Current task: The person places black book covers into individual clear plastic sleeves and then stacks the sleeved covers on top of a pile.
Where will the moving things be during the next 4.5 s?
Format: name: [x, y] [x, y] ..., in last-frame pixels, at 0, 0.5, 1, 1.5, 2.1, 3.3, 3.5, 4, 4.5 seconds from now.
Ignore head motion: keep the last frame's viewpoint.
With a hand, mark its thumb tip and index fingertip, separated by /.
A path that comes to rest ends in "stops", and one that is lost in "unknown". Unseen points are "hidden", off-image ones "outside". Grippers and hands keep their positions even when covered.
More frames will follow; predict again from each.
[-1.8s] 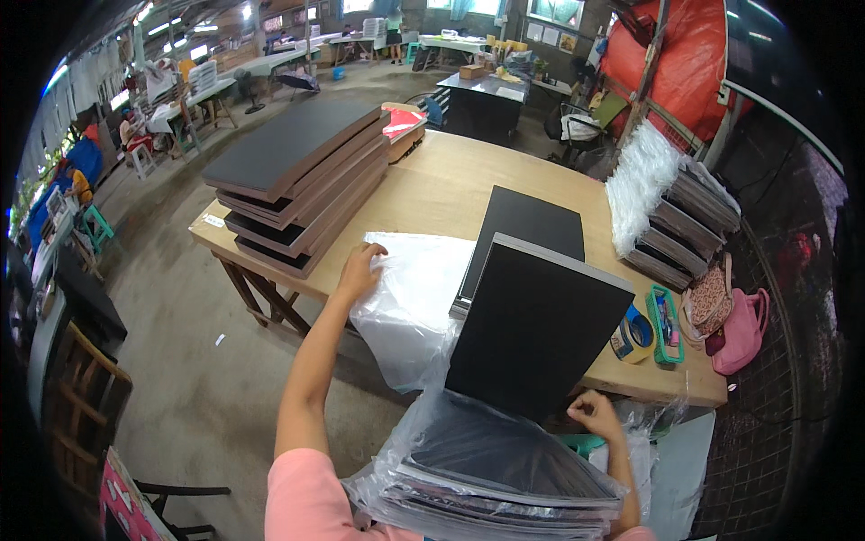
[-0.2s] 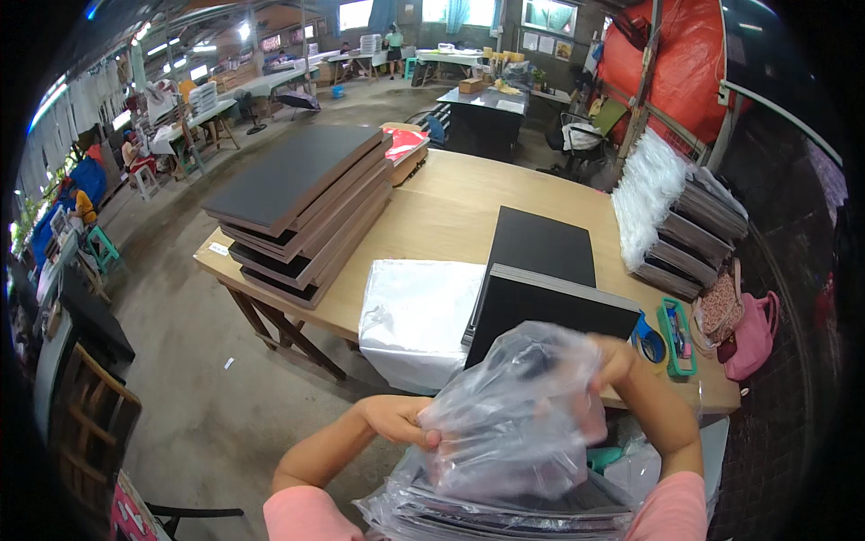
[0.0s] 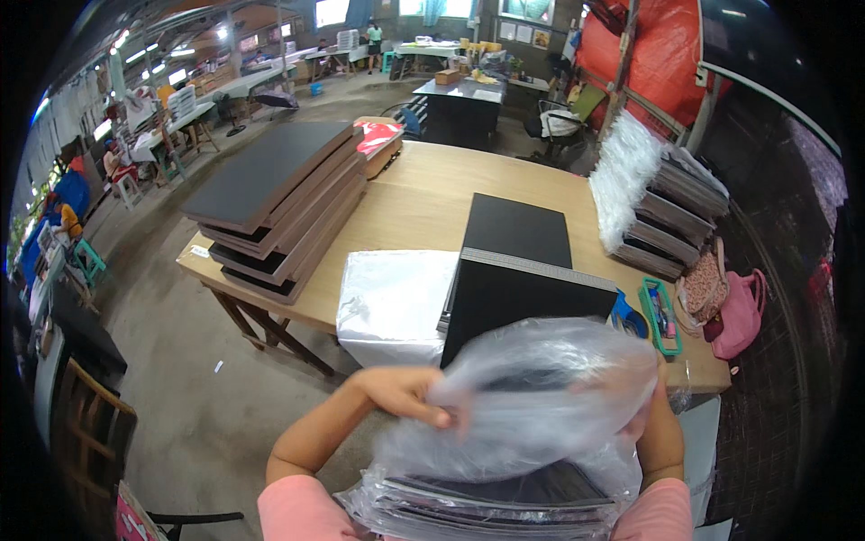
clear plastic sleeve: [527, 403] [545, 345] [538, 367] [491, 439] stops
clear plastic sleeve: [395, 304] [395, 304] [395, 304] [395, 304] [392, 316] [393, 301] [394, 298] [403, 298] [410, 351]
black book cover with white back: [527, 304] [527, 304] [528, 397] [488, 443] [497, 442] stops
left hand: [431, 406]/[461, 410] [458, 327]/[450, 317] [447, 341]/[448, 354] [403, 408]/[405, 412] [376, 316]/[381, 306] [393, 249]/[386, 227] [388, 236]/[378, 213] [399, 253]/[424, 273] [314, 338]/[367, 350]
right hand: [629, 437]/[597, 451] [624, 355]/[622, 352] [618, 365]/[612, 366] [550, 434]/[545, 432] [557, 430]/[558, 423] [418, 221]/[416, 213] [412, 241]/[410, 233] [417, 234]/[412, 232] [555, 410]/[530, 421]

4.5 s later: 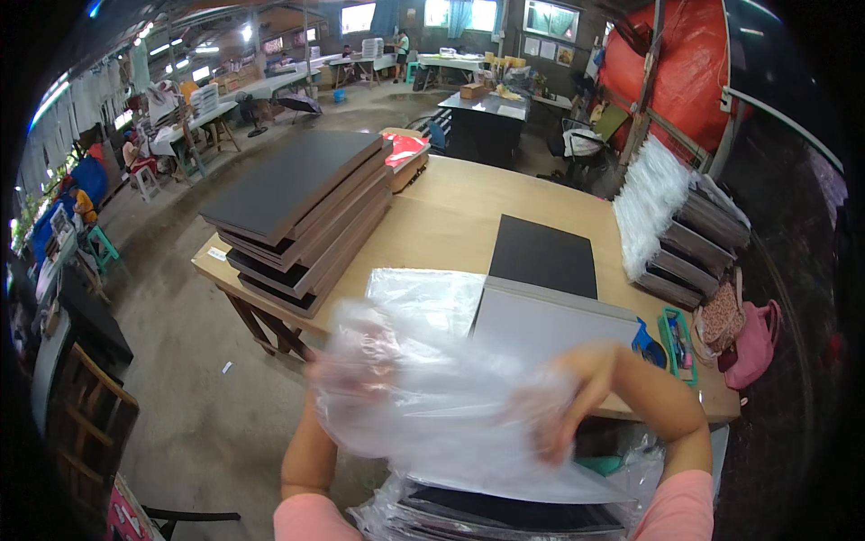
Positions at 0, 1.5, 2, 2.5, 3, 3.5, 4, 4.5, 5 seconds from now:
clear plastic sleeve: [446, 392] [547, 421] [486, 476] [508, 483] stops
clear plastic sleeve: [422, 295] [422, 295] [422, 295] [418, 366] [422, 351] [438, 464] [539, 482] [616, 477] [589, 398]
black book cover with white back: [547, 335] [544, 426] [494, 478] [511, 486] stops
left hand: [338, 368]/[394, 382] [442, 389]/[454, 391] [391, 401]/[388, 401] [390, 293]/[380, 287] [404, 291]/[402, 287] [304, 404]/[355, 413] [435, 452]/[468, 468] [486, 430]/[480, 466] [475, 358]/[475, 347]
right hand: [584, 449]/[558, 459] [614, 433]/[606, 438] [555, 457]/[553, 461] [531, 413]/[532, 396] [427, 259]/[423, 256] [562, 476]/[530, 472] [622, 445]/[584, 446] [658, 498]/[630, 511] [645, 405]/[637, 397]

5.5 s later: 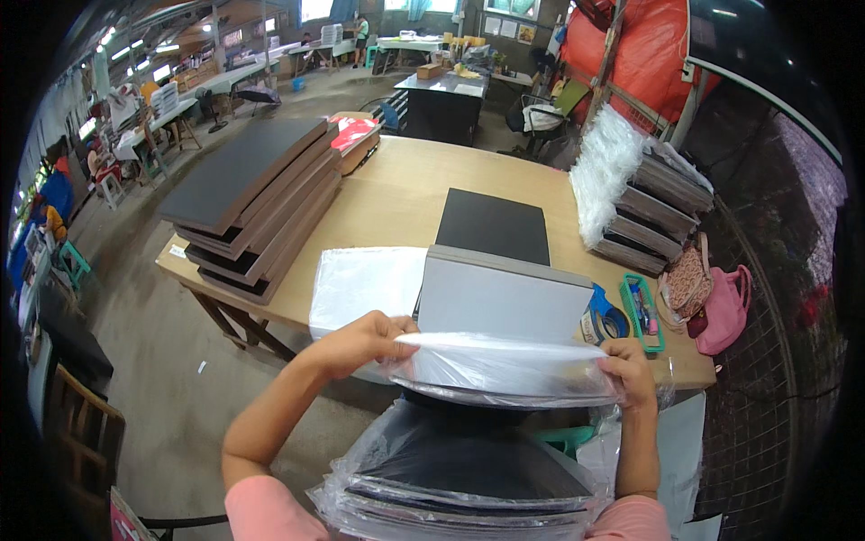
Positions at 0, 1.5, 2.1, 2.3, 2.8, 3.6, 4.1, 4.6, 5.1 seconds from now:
clear plastic sleeve: [507, 368] [454, 444] [469, 464] [454, 493] [464, 466] stops
clear plastic sleeve: [368, 287] [368, 287] [368, 287] [368, 287] [368, 287] [365, 289] [358, 278] [355, 275] [356, 268]
black book cover with white back: [500, 398] [452, 444] [468, 470] [454, 498] [466, 468] stops
stack of plastic-sleeved book covers: [462, 514] [460, 499] [478, 509] outside [456, 540] stops
left hand: [421, 350]/[419, 351] [315, 527]/[394, 438] [389, 479]/[402, 462] [403, 437]/[408, 426] [332, 288]/[330, 285] [361, 286]/[359, 262] [348, 257]/[349, 266] [313, 247]/[361, 248] [382, 249]/[359, 232]
right hand: [602, 359]/[596, 358] [568, 479]/[546, 464] [542, 486]/[537, 476] [510, 452]/[505, 442] [547, 407]/[550, 396] [392, 263]/[393, 251] [384, 257]/[378, 241] [378, 238]/[376, 232] [384, 220]/[381, 217]

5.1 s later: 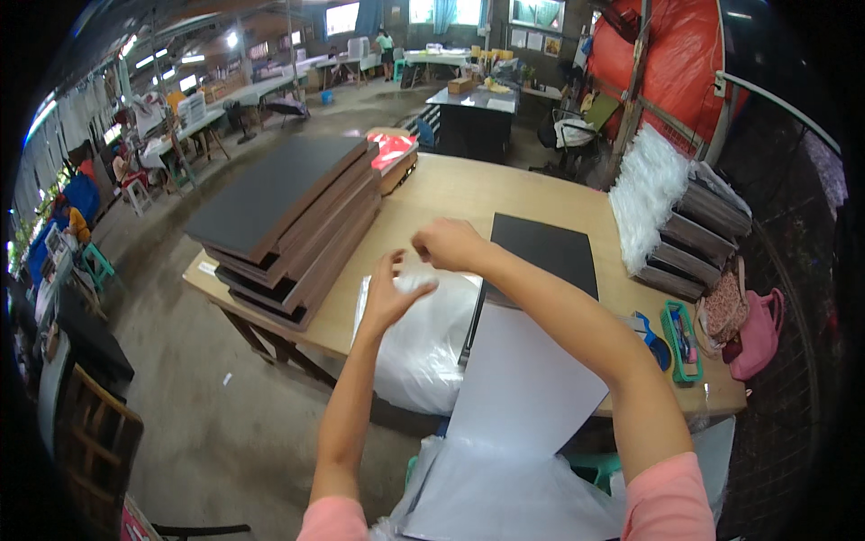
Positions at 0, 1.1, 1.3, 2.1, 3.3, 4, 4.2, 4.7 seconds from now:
clear plastic sleeve: [422, 335] [374, 398] [427, 414] [568, 426] [489, 496] [502, 513] stops
clear plastic sleeve: hidden [420, 318] [420, 318] [420, 318] [420, 318] [422, 381] [414, 373] [412, 422]
black book cover with white back: [524, 379] [524, 379] [524, 379] [524, 379] [496, 497] [505, 513] stops
left hand: [420, 280]/[395, 261] [325, 370]/[351, 375] [283, 410]/[345, 409] [466, 412]/[479, 390] [376, 412]/[373, 412] [399, 289]/[385, 287] [396, 299]/[383, 287] [386, 406]/[396, 416]
right hand: [424, 252]/[421, 248] [412, 415]/[416, 410] [552, 441]/[531, 454] [651, 419]/[646, 419] [553, 458]/[554, 459] [420, 297]/[411, 279] [415, 272]/[412, 268] [405, 395]/[399, 386]

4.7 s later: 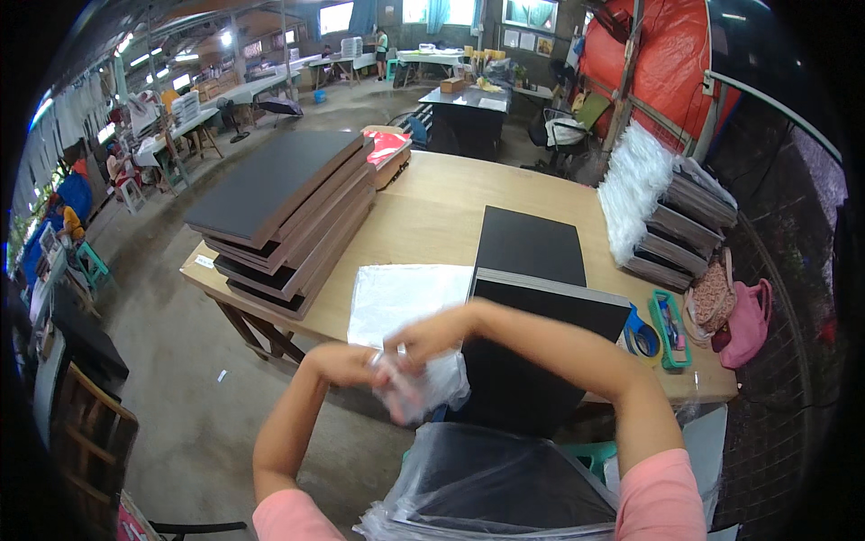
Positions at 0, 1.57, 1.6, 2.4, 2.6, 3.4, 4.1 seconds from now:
clear plastic sleeve: [422, 379] [554, 397] [555, 401] [502, 477] [512, 477] stops
clear plastic sleeve: [408, 300] [408, 300] [408, 300] [408, 300] [426, 330] [428, 313] [421, 312]
black book cover with white back: [534, 362] [540, 422] [543, 425] [507, 479] [516, 478] stops
left hand: [392, 379]/[401, 392] [457, 360]/[465, 370] [448, 367]/[457, 376] [363, 289]/[359, 288] [380, 285]/[377, 279] [408, 253]/[397, 235] [422, 242]/[406, 229]
right hand: [410, 370]/[404, 363] [632, 395]/[617, 388] [628, 400]/[612, 392] [550, 442]/[560, 441] [574, 437]/[589, 428] [437, 247]/[435, 239] [430, 239]/[430, 233]

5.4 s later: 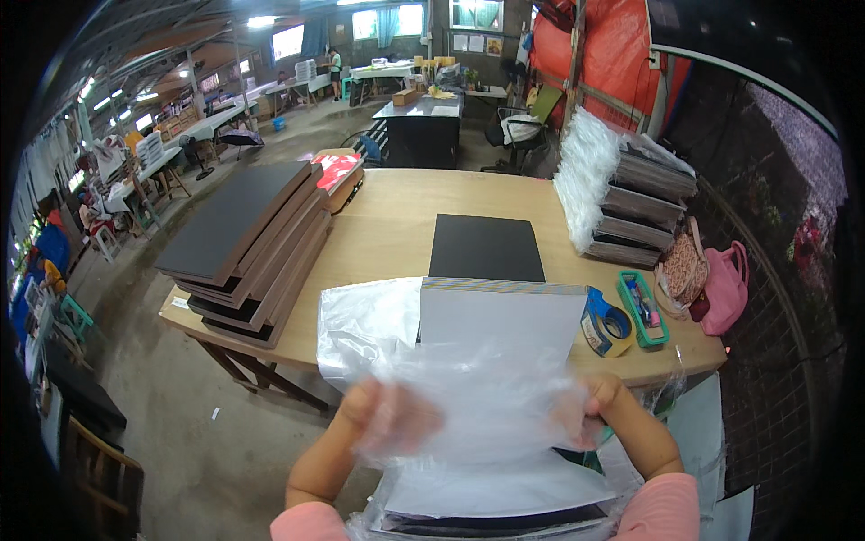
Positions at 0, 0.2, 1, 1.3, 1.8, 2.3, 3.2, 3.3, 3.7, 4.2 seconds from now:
clear plastic sleeve: [466, 399] [519, 396] [480, 429] [481, 482] stops
clear plastic sleeve: [368, 318] [368, 318] [368, 318] [368, 318] [366, 355] [351, 354] [314, 411] [315, 427] [515, 454] [491, 426]
black book cover with white back: [500, 338] [500, 338] [490, 426] [490, 479] [481, 487] stops
left hand: [374, 390]/[398, 429] [369, 352]/[390, 369] [399, 404]/[407, 409] [383, 423]/[377, 418] [365, 308]/[358, 305] [364, 296]/[366, 306] [330, 426]/[329, 412] [305, 419]/[317, 421] [406, 450]/[430, 445] [352, 363]/[381, 402]
right hand: [608, 407]/[596, 427] [606, 398]/[598, 395] [569, 424]/[565, 427] [542, 442]/[541, 443] [547, 430]/[555, 423] [401, 309]/[383, 279] [378, 359]/[377, 359] [387, 381]/[385, 389] [610, 443]/[594, 458] [622, 447]/[604, 450]

